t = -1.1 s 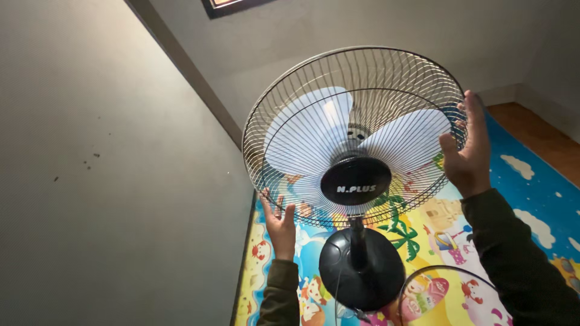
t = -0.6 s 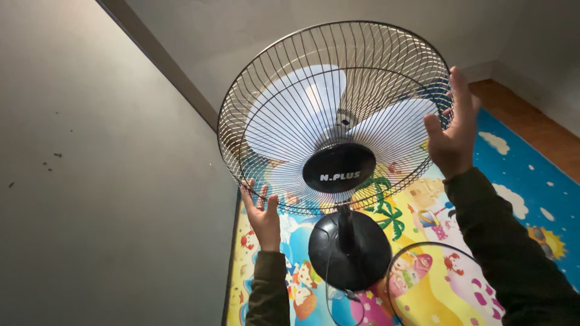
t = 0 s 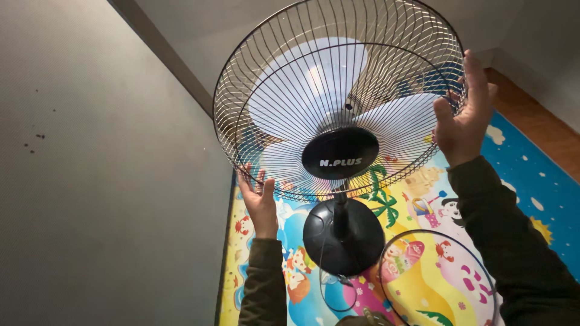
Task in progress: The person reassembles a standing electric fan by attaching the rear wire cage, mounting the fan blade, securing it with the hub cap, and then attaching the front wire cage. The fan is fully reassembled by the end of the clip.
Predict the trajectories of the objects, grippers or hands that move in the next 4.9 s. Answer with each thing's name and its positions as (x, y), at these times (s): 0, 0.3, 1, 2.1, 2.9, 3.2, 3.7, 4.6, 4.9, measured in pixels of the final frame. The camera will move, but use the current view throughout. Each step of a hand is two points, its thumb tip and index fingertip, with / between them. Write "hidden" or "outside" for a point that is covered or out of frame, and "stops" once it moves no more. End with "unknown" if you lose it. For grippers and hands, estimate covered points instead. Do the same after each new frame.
black front wire cage with N.PLUS badge: (340, 109) (339, 108) (339, 106) (339, 99) (345, 111) (344, 114) (320, 138) (343, 211) (329, 220)
left hand: (272, 178)/(243, 164) (269, 178)/(242, 165) (270, 177)/(242, 164) (272, 174)/(239, 167) (274, 185)/(247, 173) (270, 188)/(245, 175) (255, 203)/(228, 192) (269, 271)/(287, 279) (267, 274)/(288, 281)
right hand: (435, 105)/(467, 56) (436, 100)/(467, 52) (433, 98)/(465, 55) (432, 95)/(465, 48) (447, 110)/(472, 67) (440, 122)/(470, 73) (428, 153)/(445, 100) (470, 268)/(471, 271) (456, 318)/(467, 322)

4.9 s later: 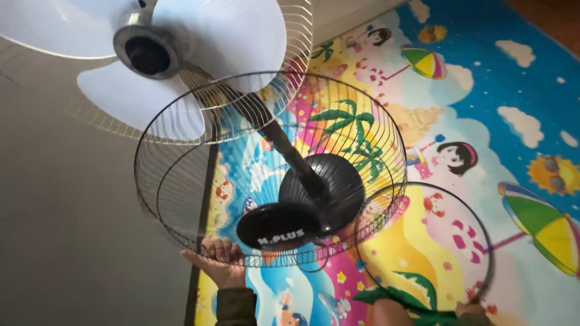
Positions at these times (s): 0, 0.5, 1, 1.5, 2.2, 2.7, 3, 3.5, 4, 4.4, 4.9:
black front wire cage with N.PLUS badge: (272, 181) (289, 182) (307, 190) (299, 200) (305, 200) (287, 212) (288, 206) (272, 221) (276, 227) (258, 244) (251, 232)
dark plastic cage rim ring: (424, 247) (432, 229) outside outside (300, 232) (273, 232) (257, 252) (241, 270) (248, 265) (243, 277) (247, 246)
left hand: (181, 250)/(212, 257) (199, 242)/(226, 251) (208, 236)/(227, 237) (194, 250)/(214, 264) (186, 250)/(212, 263) (163, 277)/(194, 287) (156, 301)/(163, 273) (123, 305)/(134, 275) (130, 319)/(154, 301) (113, 325)/(139, 300) (135, 292)/(155, 271)
right hand: (449, 292)/(463, 297) (452, 263)/(469, 266) outside outside outside (463, 223)/(443, 215) (472, 209)/(452, 203) (471, 218)/(448, 199) (477, 210)/(444, 197) (451, 217)/(423, 197) (441, 222)/(411, 201)

